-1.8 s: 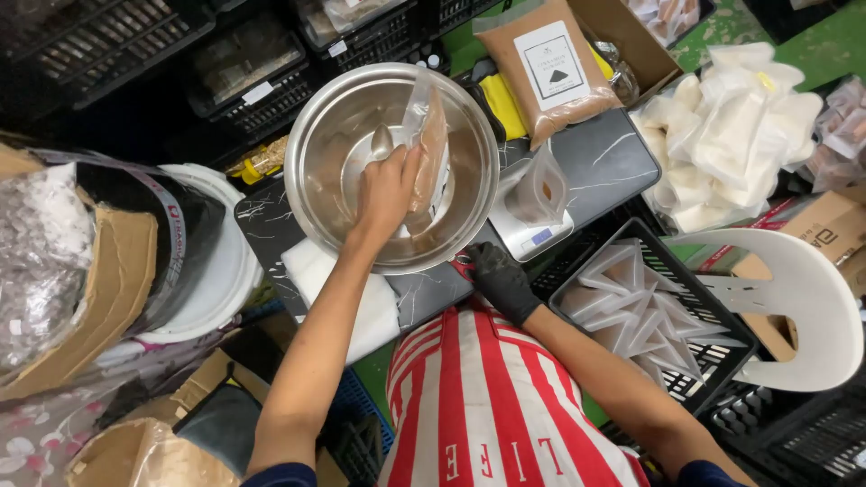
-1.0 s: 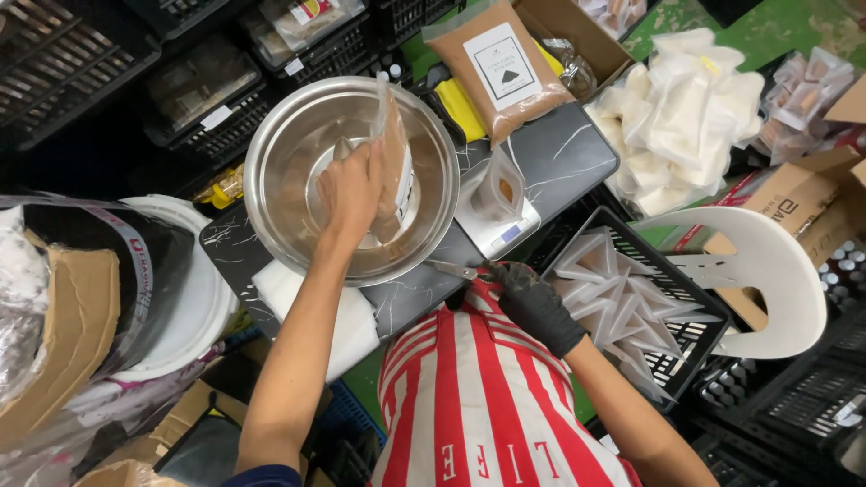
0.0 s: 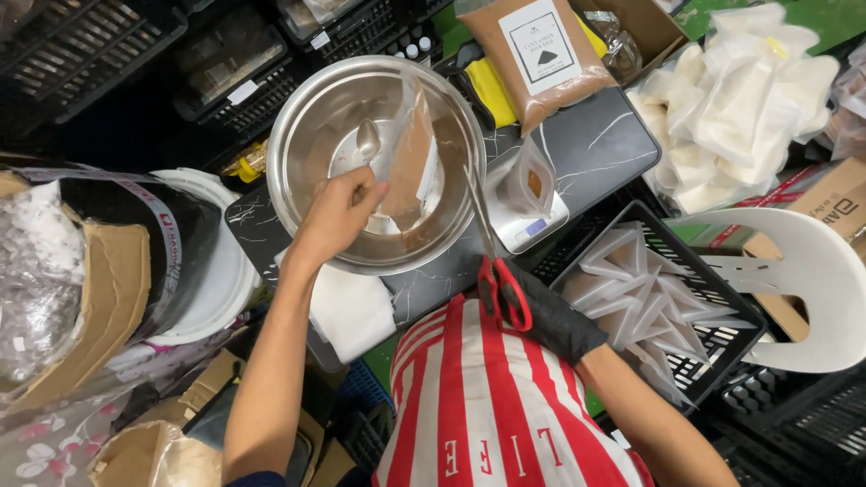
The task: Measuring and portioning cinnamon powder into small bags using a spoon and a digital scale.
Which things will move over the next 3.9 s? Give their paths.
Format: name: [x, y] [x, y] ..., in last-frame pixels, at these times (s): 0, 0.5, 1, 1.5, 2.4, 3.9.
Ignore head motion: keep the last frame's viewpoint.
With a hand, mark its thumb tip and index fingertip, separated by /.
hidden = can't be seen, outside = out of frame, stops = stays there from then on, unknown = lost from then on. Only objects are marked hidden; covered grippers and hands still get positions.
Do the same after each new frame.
large clear bag of cinnamon powder: [407, 156] [397, 145] [398, 146] [398, 151] [407, 148] [397, 128]
red-handled scissors: [492, 262] [437, 260] [446, 254] [446, 273] [480, 186] [439, 240]
left hand: [384, 185]/[372, 207] [369, 175]/[364, 197] [364, 176]/[360, 197] [394, 100]/[378, 119] [404, 67]/[415, 64] [357, 175]/[355, 164]
right hand: [510, 286]/[492, 274] [434, 269]/[441, 297] [436, 266]/[441, 299] [453, 284]/[429, 298] [501, 181]/[456, 202] [448, 241]/[421, 254]

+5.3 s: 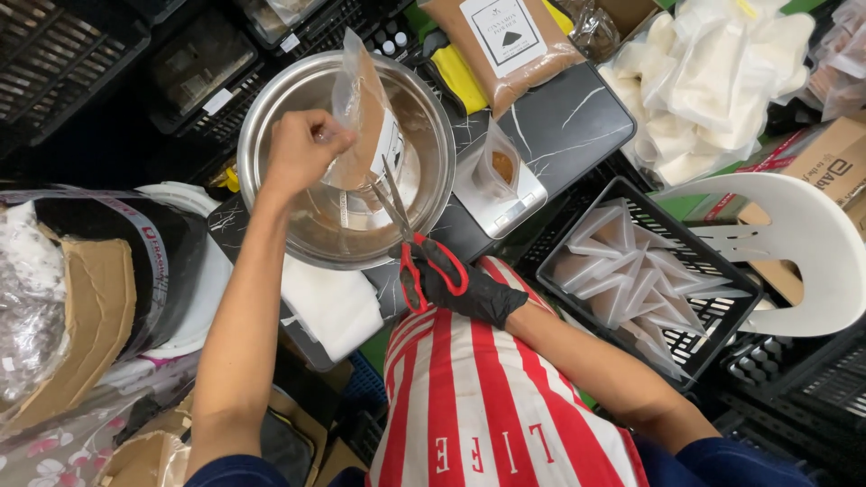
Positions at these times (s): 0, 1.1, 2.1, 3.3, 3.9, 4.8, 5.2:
large clear bag of cinnamon powder: [363, 122] [374, 118] [385, 109] [387, 106] stops
red-handled scissors: [410, 238] [354, 207] [368, 176] [372, 143] [382, 153] [379, 144] [387, 130]
left hand: [351, 140]/[345, 139] [338, 166]/[331, 183] [361, 170]/[353, 190] [361, 105]/[366, 130] [363, 72]/[356, 85] [364, 75]/[350, 76] [363, 62]/[361, 78]
right hand: [433, 246]/[400, 279] [393, 221]/[371, 250] [373, 154]/[366, 193] [373, 127]/[361, 146] [403, 146]/[360, 173] [404, 139]/[362, 158] [403, 123]/[366, 145]

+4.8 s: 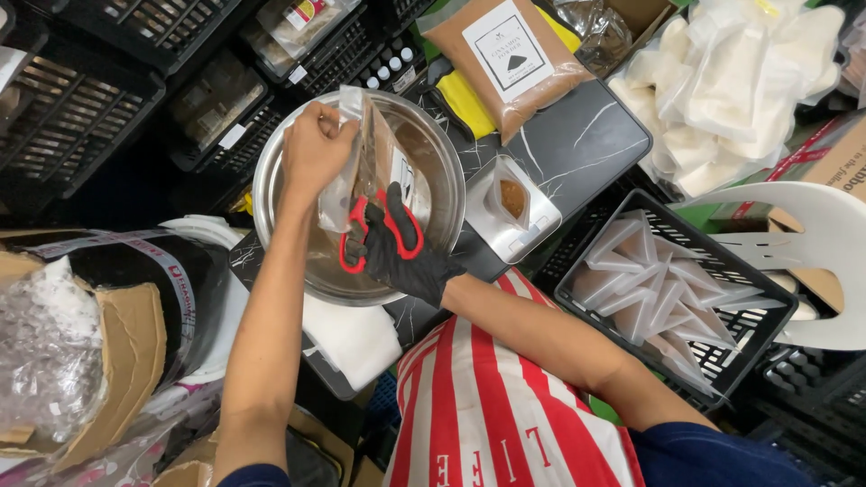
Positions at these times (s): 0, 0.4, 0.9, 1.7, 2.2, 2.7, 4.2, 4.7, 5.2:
large clear bag of cinnamon powder: [379, 156] [383, 153] [382, 158] [375, 149] [375, 151] [363, 161] [372, 167] [389, 177] [396, 185]
red-handled scissors: [371, 198] [377, 185] [366, 180] [363, 159] [357, 148] [352, 138] [396, 133] [415, 130] [407, 136]
clear plastic strip: hidden hidden hidden hidden hidden hidden [309, 168] [311, 195] [325, 195]
left hand: [355, 126]/[341, 127] [353, 114]/[352, 128] [354, 144]/[357, 163] [350, 146]/[366, 151] [348, 149]/[360, 150] [343, 150]/[354, 148] [321, 175]/[323, 179] [315, 195]/[317, 198] [336, 196]/[334, 204]
right hand: [396, 190]/[354, 213] [393, 176]/[357, 202] [370, 184]/[348, 188] [370, 167]/[357, 180] [358, 174]/[356, 164] [346, 180]/[349, 141] [390, 165]/[410, 130] [418, 138]/[431, 126] [413, 144]/[428, 131]

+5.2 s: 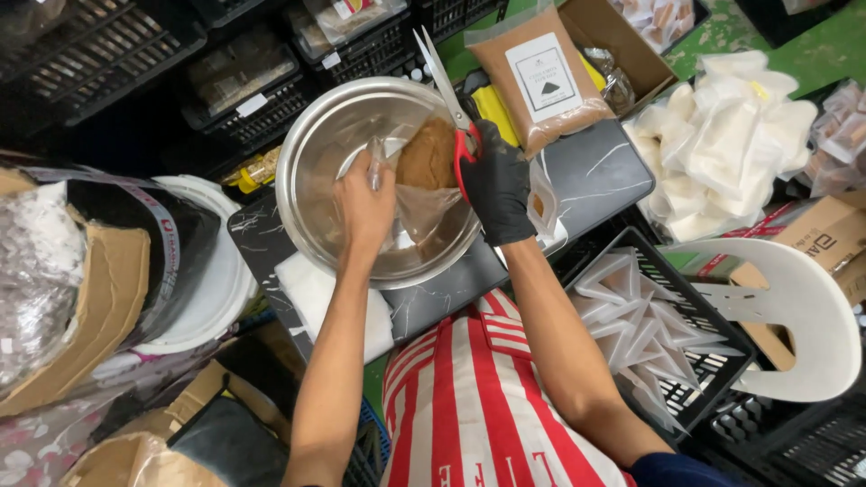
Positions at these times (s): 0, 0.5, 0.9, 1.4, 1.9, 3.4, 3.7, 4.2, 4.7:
red-handled scissors: [461, 126] [477, 120] [480, 120] [499, 93] [398, 306] [446, 286] stops
clear plastic strip: [375, 165] [383, 168] [389, 169] [385, 166] [260, 305] hidden hidden hidden hidden
left hand: [386, 167]/[380, 176] [398, 171]/[395, 175] [399, 170]/[396, 181] [418, 172]/[369, 142] [267, 306]/[288, 297] [256, 390]/[215, 374] [368, 343]/[351, 313] [421, 338]/[408, 307] [500, 237]/[484, 211]
right hand: [463, 136]/[478, 126] [478, 130]/[493, 120] [481, 128]/[495, 117] [478, 117]/[505, 101] [397, 326]/[388, 303] [357, 357]/[326, 323] [365, 342]/[348, 327] [440, 333]/[443, 314] [518, 275]/[523, 280]

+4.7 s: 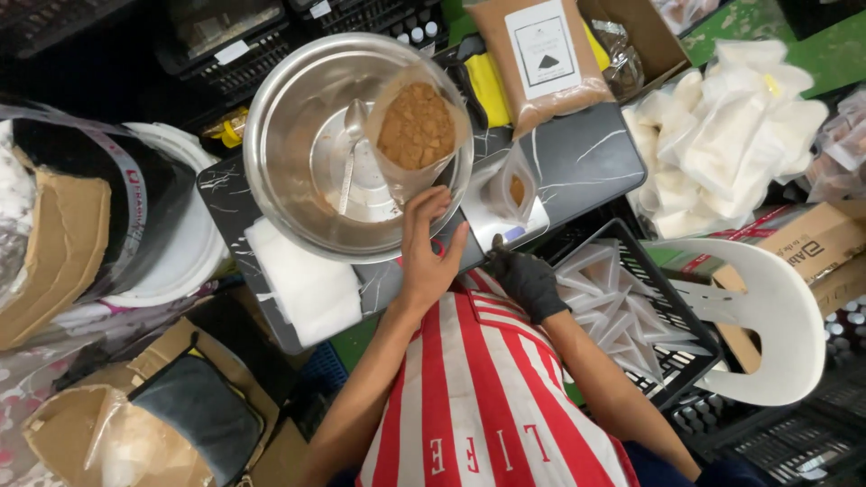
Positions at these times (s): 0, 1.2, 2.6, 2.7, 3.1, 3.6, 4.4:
small clear pouch with cinnamon: [510, 188] [525, 186] [161, 346] [151, 328] [234, 221] [323, 196] [329, 189]
long metal spoon: [352, 145] [352, 145] [359, 147] [342, 152] [416, 136] [418, 143] [453, 169]
left hand: [465, 222]/[449, 192] [553, 231]/[515, 134] [216, 333]/[108, 312] [210, 315]/[96, 290] [294, 219]/[193, 180] [371, 224]/[265, 162] [363, 206]/[302, 151]
right hand: [492, 259]/[497, 264] [563, 203]/[570, 218] [330, 190]/[333, 185] [315, 172]/[312, 171] [513, 165]/[497, 157] [451, 151]/[452, 152] [525, 178]/[511, 179]

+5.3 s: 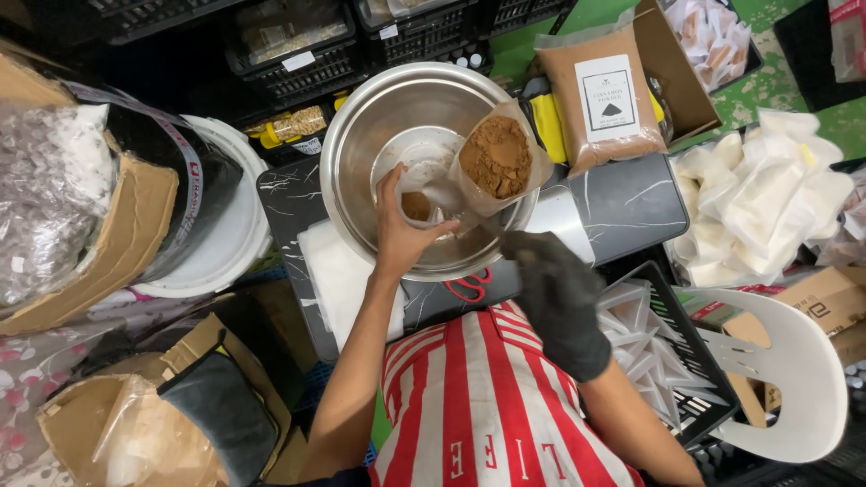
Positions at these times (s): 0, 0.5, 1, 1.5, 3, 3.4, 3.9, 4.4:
small clear pouch with cinnamon: [419, 202] [410, 206] [408, 208] [414, 206] [414, 200] [425, 200] [429, 226] [600, 242]
long metal spoon: [480, 229] [526, 171] [535, 168] [530, 154] [548, 190] [456, 232] [550, 236] [724, 226]
left hand: [456, 226]/[399, 164] [432, 225]/[358, 174] [409, 257]/[353, 192] [452, 246]/[369, 182] [447, 225]/[397, 168] [451, 224]/[403, 166] [460, 251]/[423, 193] [616, 270]/[613, 213]
right hand: [515, 251]/[511, 260] [563, 177]/[559, 179] [587, 190]/[576, 188] [558, 167]/[555, 167] [615, 211]/[596, 210] [466, 273]/[464, 264] [624, 259]/[616, 266] [826, 276]/[801, 283]

